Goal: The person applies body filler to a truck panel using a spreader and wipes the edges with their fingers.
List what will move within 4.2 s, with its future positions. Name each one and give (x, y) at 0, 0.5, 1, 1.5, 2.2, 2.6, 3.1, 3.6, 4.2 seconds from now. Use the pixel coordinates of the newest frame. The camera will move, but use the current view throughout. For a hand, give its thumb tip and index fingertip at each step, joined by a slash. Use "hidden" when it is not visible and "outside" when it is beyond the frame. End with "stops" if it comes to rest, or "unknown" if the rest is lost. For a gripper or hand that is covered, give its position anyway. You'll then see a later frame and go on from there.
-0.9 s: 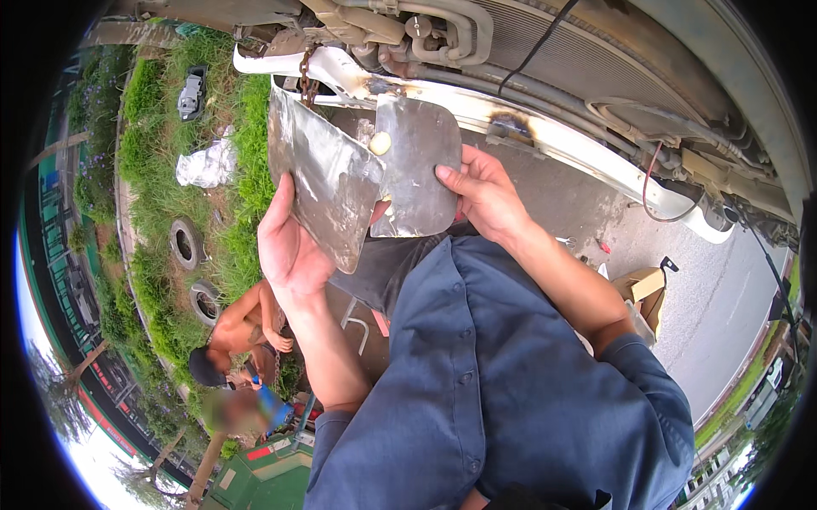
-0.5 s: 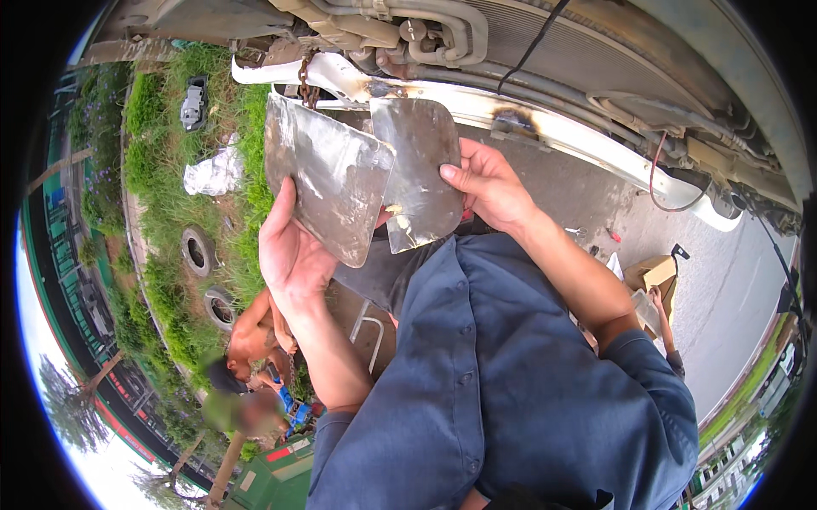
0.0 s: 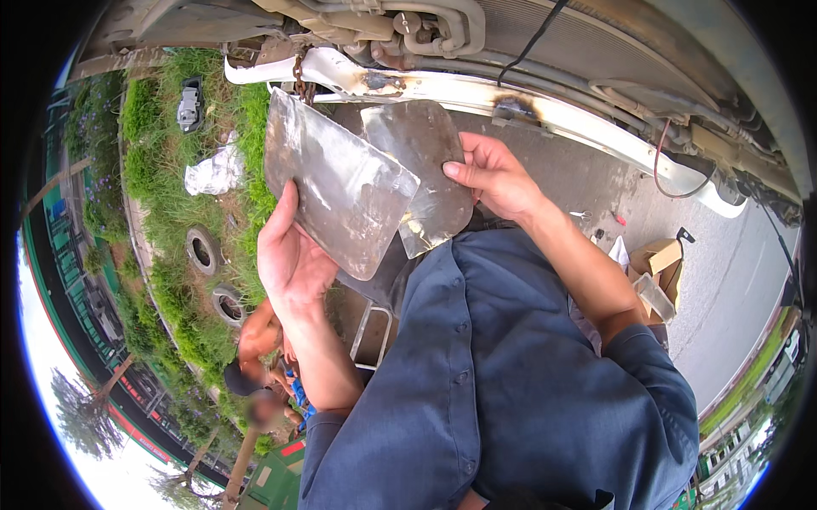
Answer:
wide metal filler spreader: (340, 182) (287, 221) (286, 294) (303, 335) (302, 341) (303, 346) (290, 287) (340, 224) (344, 212)
metal spreader with filler blob: (421, 171) (417, 171) (418, 162) (418, 171) (418, 181) (416, 182) (432, 174) (463, 128) (459, 125)
left hand: (283, 188)/(315, 161) (253, 211)/(274, 191) (241, 285)/(272, 284) (264, 310)/(295, 323) (261, 341)/(301, 333) (258, 336)/(300, 335) (246, 289)/(267, 281) (313, 236)/(306, 218) (316, 229)/(312, 209)
right hand: (445, 167)/(432, 153) (442, 162)/(429, 145) (448, 159)/(434, 135) (450, 168)/(432, 138) (449, 179)/(433, 151) (445, 181)/(429, 152) (464, 177)/(448, 147) (485, 160)/(490, 116) (487, 168)/(500, 111)

